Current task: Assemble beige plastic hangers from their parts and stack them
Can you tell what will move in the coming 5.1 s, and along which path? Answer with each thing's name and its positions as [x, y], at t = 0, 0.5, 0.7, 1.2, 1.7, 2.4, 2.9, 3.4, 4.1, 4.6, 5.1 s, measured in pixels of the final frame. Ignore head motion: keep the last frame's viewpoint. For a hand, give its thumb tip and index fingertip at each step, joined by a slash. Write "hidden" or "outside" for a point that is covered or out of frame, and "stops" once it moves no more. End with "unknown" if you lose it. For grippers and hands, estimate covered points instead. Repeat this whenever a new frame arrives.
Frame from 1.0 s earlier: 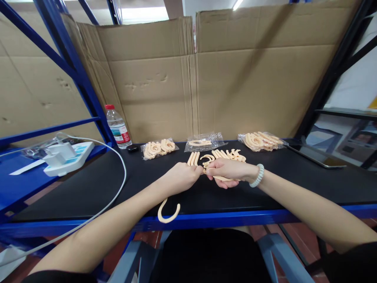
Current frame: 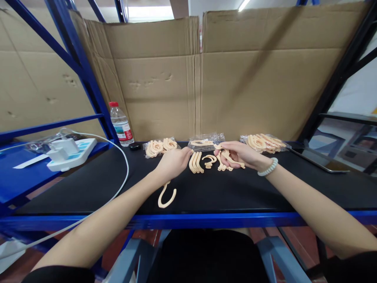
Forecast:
beige plastic hanger arm: [169, 178] [179, 172] [183, 170] [183, 170] [184, 169] [184, 150] [183, 147] [181, 152] [181, 144] [191, 167] [188, 167]
beige plastic hanger arm: [231, 160] [233, 156] [231, 149] [238, 137] [240, 155] hidden hidden hidden hidden hidden hidden
beige plastic hanger hook: [167, 200] [184, 199] [191, 199] [192, 200] [194, 199] [214, 147] [219, 146] [219, 149] [209, 159] [217, 152] [215, 152]
left hand: [191, 152]/[188, 157] [190, 151]/[191, 156] [191, 151]/[191, 155] [192, 152]/[192, 156] [192, 152]/[191, 155] [182, 138]/[176, 140] [201, 161]/[203, 157] [202, 163]/[199, 166] [193, 166]/[198, 171] [186, 167]/[190, 167] [181, 172]/[188, 173]
right hand: [221, 146]/[217, 155] [223, 147]/[219, 152] [226, 147]/[225, 150] [238, 139]/[238, 136] [244, 155]/[241, 157] [205, 163]/[205, 152] [205, 163]/[208, 161] [204, 166]/[209, 166] [202, 170]/[203, 173] [217, 143]/[215, 151] [215, 148]/[213, 153]

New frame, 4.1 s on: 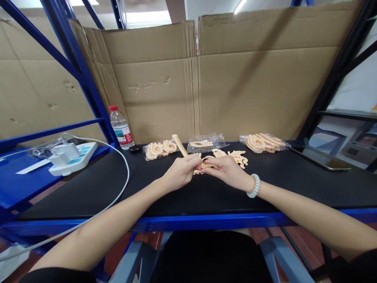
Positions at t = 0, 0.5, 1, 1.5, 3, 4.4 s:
beige plastic hanger arm: [180, 146] [191, 168] [188, 169] [190, 168] [191, 158] [187, 158]
beige plastic hanger hook: [209, 160] [217, 152] [215, 153] [208, 159] stops
left hand: [193, 167]/[198, 173] [186, 168]/[190, 168] [181, 174]/[188, 175] [200, 176]/[199, 164] [198, 170]/[198, 166] [199, 139]/[191, 134]
right hand: [202, 171]/[203, 174] [216, 144]/[214, 152] [214, 149]/[212, 154] [208, 161]/[207, 165] [241, 175]/[230, 158] [204, 145]/[205, 144]

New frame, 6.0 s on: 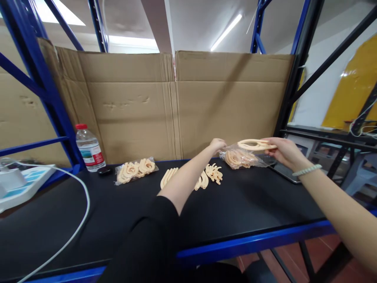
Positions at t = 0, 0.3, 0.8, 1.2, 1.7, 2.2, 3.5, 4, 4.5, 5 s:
clear plastic bag: [244, 155] [246, 164] stops
beige plastic hanger: [256, 145] [202, 159] [170, 186] [174, 195] [139, 208] [137, 201] [147, 198] [148, 198] [148, 199] [155, 199]
left hand: [229, 140]/[229, 141] [207, 155]/[206, 152] [161, 167]/[157, 163] [155, 176]/[160, 158] [181, 198]/[178, 195] [179, 201]/[178, 198] [185, 215]/[180, 216] [186, 217]/[179, 218] [186, 217]/[179, 219] [182, 209]/[193, 206]
right hand: [266, 144]/[261, 143] [210, 151]/[207, 148] [189, 191]/[192, 192] [193, 178]/[195, 172] [187, 193]/[189, 187] [192, 179]/[192, 169] [211, 173]/[206, 173] [220, 178]/[213, 179] [218, 170]/[215, 170] [184, 199]/[178, 200]

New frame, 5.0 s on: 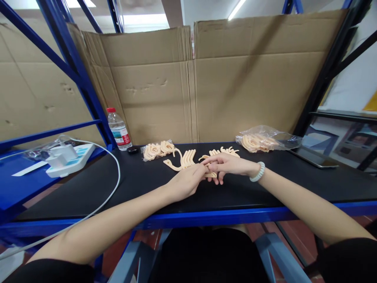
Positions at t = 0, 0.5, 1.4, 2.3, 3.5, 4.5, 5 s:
beige plastic hanger: [181, 167] [190, 164] [186, 163] [184, 162] [172, 153] stops
left hand: [204, 179]/[213, 177] [216, 192]/[220, 193] [203, 163]/[204, 161] [202, 165]/[200, 168] [193, 154]/[190, 159] stops
right hand: [207, 169]/[199, 171] [198, 170]/[195, 169] [205, 175]/[213, 178] [207, 167]/[206, 172] [222, 146]/[221, 144] [229, 159]/[226, 162] [229, 159]/[226, 163]

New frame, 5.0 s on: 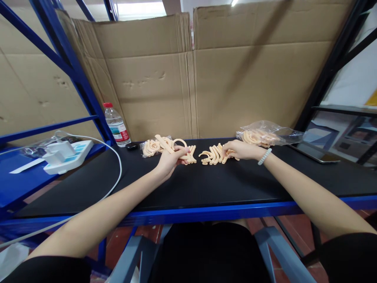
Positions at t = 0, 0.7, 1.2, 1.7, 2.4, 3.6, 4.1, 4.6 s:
beige plastic hanger: [170, 147] [165, 145] [166, 146] [168, 147] [186, 152] [195, 162] [194, 168] [194, 167]
left hand: [190, 149]/[188, 154] [186, 146]/[184, 150] [187, 146]/[186, 150] [189, 147]/[188, 152] [203, 163]/[194, 156] [196, 160]/[201, 152] [196, 170]/[196, 173] [196, 172]/[196, 174]
right hand: [230, 155]/[226, 159] [230, 151]/[226, 154] [218, 163]/[216, 158] [212, 162]/[213, 156] [205, 167]/[197, 164] [207, 156]/[209, 160] [207, 171]/[210, 177] [207, 173]/[212, 177]

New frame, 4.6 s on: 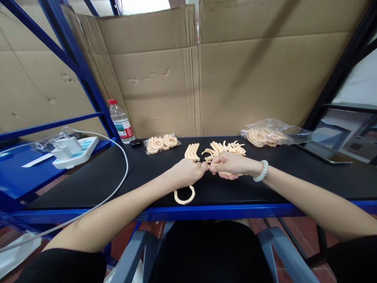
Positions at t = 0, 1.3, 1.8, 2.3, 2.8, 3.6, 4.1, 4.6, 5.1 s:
beige plastic hanger: [197, 165] [190, 170] [189, 150] [191, 150] [184, 144] [184, 145] [187, 139] [183, 144] [183, 153]
left hand: [199, 169]/[199, 172] [193, 145]/[191, 151] [184, 137]/[179, 141] [183, 140]/[178, 137] [203, 158]/[202, 154] [203, 159]/[202, 164] [202, 158]/[201, 161] [193, 150]/[186, 152] [190, 162]/[187, 152]
right hand: [211, 171]/[216, 175] [244, 144]/[236, 147] [215, 152]/[208, 145] [210, 154]/[210, 149] [208, 159]/[209, 154] [207, 161]/[209, 160] [205, 164]/[210, 167] [217, 140]/[215, 149] [218, 142]/[214, 149]

